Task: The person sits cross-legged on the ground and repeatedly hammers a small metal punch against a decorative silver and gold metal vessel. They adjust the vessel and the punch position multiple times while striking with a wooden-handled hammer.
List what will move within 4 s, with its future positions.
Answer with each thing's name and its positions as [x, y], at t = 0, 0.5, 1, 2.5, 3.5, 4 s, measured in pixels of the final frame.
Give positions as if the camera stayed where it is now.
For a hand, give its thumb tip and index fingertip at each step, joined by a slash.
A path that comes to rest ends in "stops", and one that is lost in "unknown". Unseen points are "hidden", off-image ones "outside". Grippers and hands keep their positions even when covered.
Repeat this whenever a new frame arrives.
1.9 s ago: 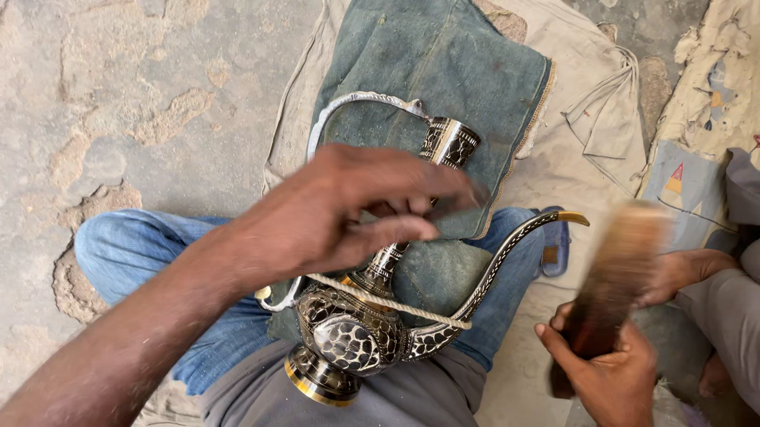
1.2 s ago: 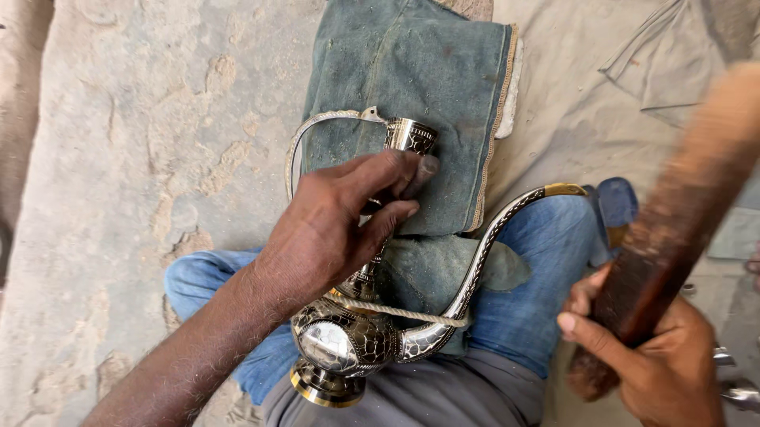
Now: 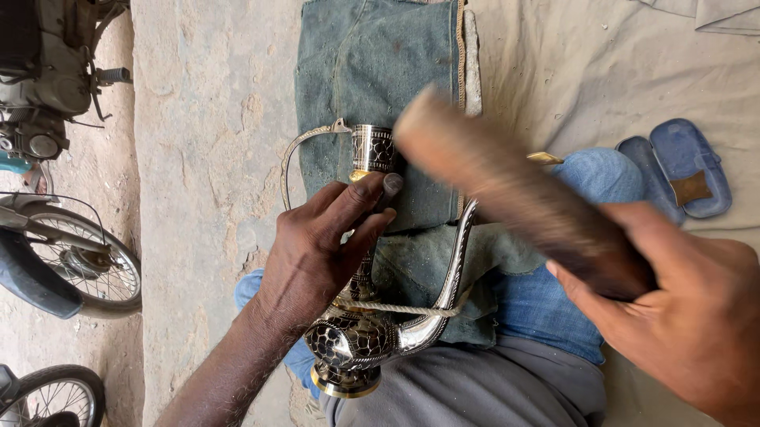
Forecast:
wooden mallet stick: [522, 196] [507, 196] [574, 139] [502, 218] [674, 184] [488, 209]
small metal punch: [388, 190] [390, 192] [391, 190] [376, 203] [370, 204] [353, 207]
left hand: [388, 224]/[385, 178] [387, 223]/[391, 179] [385, 225]/[389, 180] [378, 228]/[391, 178] [368, 241]/[367, 194] [362, 237]/[348, 190]
right hand: [553, 258]/[586, 223] [560, 261]/[586, 234] [541, 247]/[573, 214] [545, 279]/[578, 252] [599, 259]/[640, 194] [546, 282]/[565, 235]

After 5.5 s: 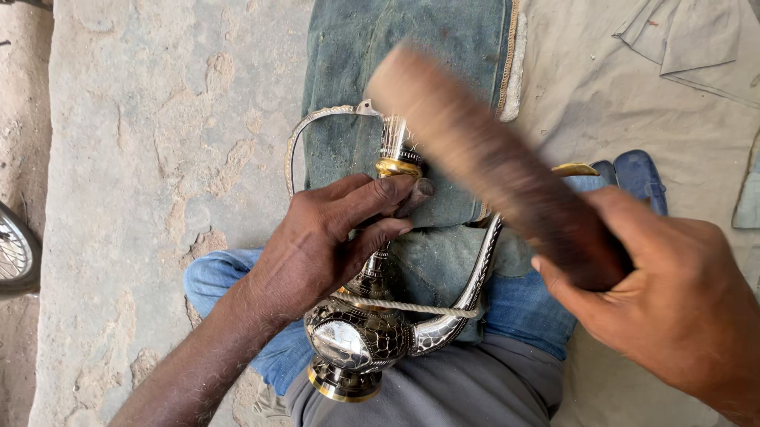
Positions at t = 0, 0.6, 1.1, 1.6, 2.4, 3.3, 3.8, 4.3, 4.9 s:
wooden mallet stick: [499, 168] [495, 148] [623, 110] [498, 182] [676, 128] [608, 202] [737, 297] [614, 142] [689, 180]
small metal punch: [417, 195] [411, 187] [406, 183] [403, 186] [400, 177] [399, 192] [362, 199] [386, 199] [380, 194]
left hand: [407, 232]/[419, 185] [403, 226]/[411, 173] [397, 221]/[408, 165] [395, 221]/[409, 168] [390, 215]/[397, 159] [389, 229]/[400, 174] [374, 239]/[374, 198] [375, 234]/[386, 181] [367, 230]/[383, 172]
right hand: [549, 268]/[574, 221] [546, 248]/[565, 207] [545, 230]/[562, 190] [555, 250]/[570, 214] [595, 244]/[615, 218] [652, 280]/[669, 253] [666, 273]/[696, 258] [617, 244]/[630, 201] [601, 223]/[613, 175]

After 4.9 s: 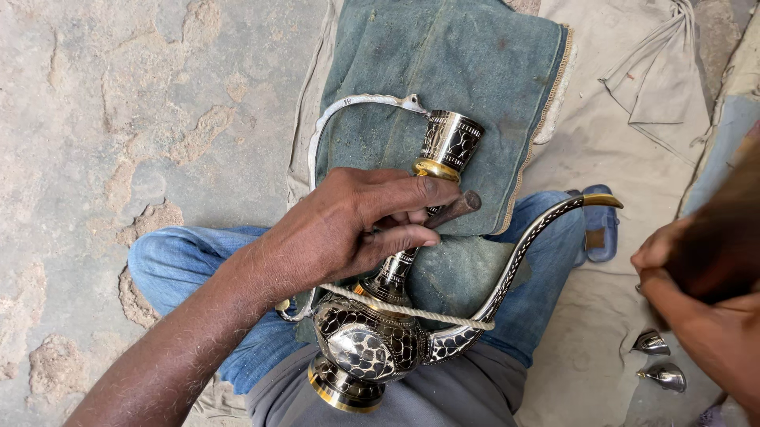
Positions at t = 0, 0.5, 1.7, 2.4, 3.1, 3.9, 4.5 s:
wooden mallet stick: [722, 237] [598, 240] [585, 234] [700, 233] [578, 260] [561, 270] [610, 234]
small metal punch: [454, 210] [445, 215] [467, 209] [478, 226] [520, 238] [502, 244] [501, 241]
left hand: [434, 245]/[459, 188] [425, 246]/[452, 193] [451, 238]/[470, 186] [463, 258]/[478, 216] [502, 266]/[524, 223] [501, 268]/[519, 226] [485, 269]/[502, 232]
right hand: [631, 262]/[653, 222] [656, 283]/[672, 230] [648, 287]/[661, 239] [633, 297]/[665, 261] [584, 326]/[615, 293] [594, 317]/[620, 297] [599, 317]/[632, 296]

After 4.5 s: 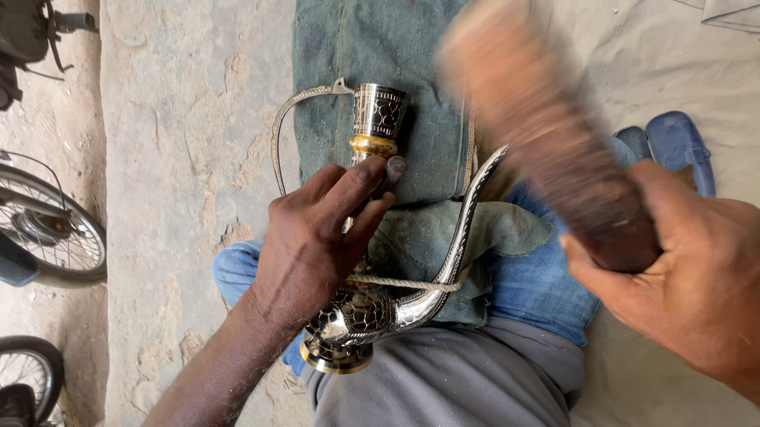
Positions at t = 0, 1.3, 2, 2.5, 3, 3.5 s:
wooden mallet stick: [556, 142] [474, 173] [503, 194] [513, 157] [581, 148] [574, 162]
small metal punch: [392, 173] [384, 182] [371, 196] [390, 184] stops
left hand: [387, 205]/[384, 163] [386, 206]/[383, 164] [388, 212]/[380, 170] [388, 218]/[384, 174] [384, 221]/[383, 178] [385, 222]/[388, 179]
right hand: [563, 244]/[598, 211] [541, 249]/[558, 203] [560, 251]/[593, 235] [552, 260]/[600, 240] [560, 261]/[605, 244] [554, 262]/[589, 250]

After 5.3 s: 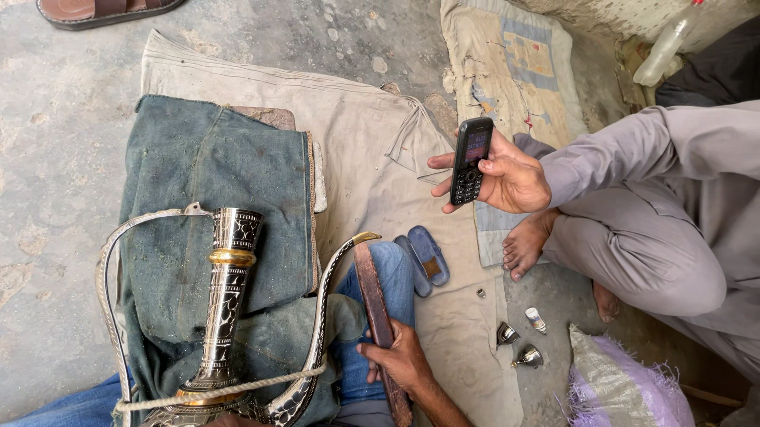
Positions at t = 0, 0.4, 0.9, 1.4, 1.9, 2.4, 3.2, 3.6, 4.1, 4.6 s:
wooden mallet stick: [380, 326] [382, 323] [392, 332] [427, 289] [378, 281] [370, 255] [375, 274] [370, 273] [364, 285] [419, 239]
small metal punch: hidden [210, 388] [217, 284] [246, 281] [251, 280] [259, 280] [249, 280] [265, 278] [262, 286] [250, 279]
left hand: outside/[262, 417] [208, 418]/[220, 387] [242, 308]/[222, 296] [251, 311]/[239, 282] [254, 312]/[248, 269] [259, 311]/[256, 274] [255, 310]/[241, 283] [263, 308]/[259, 271] [266, 309]/[262, 276] [259, 307]/[250, 271]
right hand: [360, 348]/[369, 335] [363, 347]/[371, 335] [372, 357]/[379, 342] [394, 372]/[398, 323] [411, 318]/[404, 268] [393, 303]/[391, 264] [404, 321]/[400, 275] [399, 309]/[396, 262] [399, 307]/[391, 262] [399, 300]/[407, 271]

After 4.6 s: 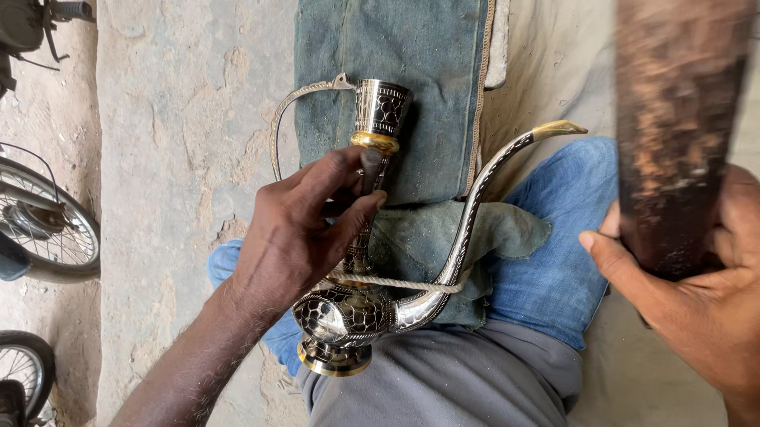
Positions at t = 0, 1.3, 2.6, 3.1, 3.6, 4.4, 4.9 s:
wooden mallet stick: [677, 130] [537, 190] [569, 140] [691, 133] [562, 144] [649, 124] [692, 185]
small metal punch: [369, 168] [389, 172] [390, 185] [390, 178] [392, 185] stops
left hand: [378, 205]/[370, 159] [388, 204]/[388, 157] [382, 224]/[384, 172] stops
right hand: [593, 233]/[627, 188] [600, 229]/[594, 162] [601, 235]/[625, 185] [592, 215]/[606, 174] [598, 234]/[619, 184] [589, 235]/[598, 187] [599, 218]/[634, 174]

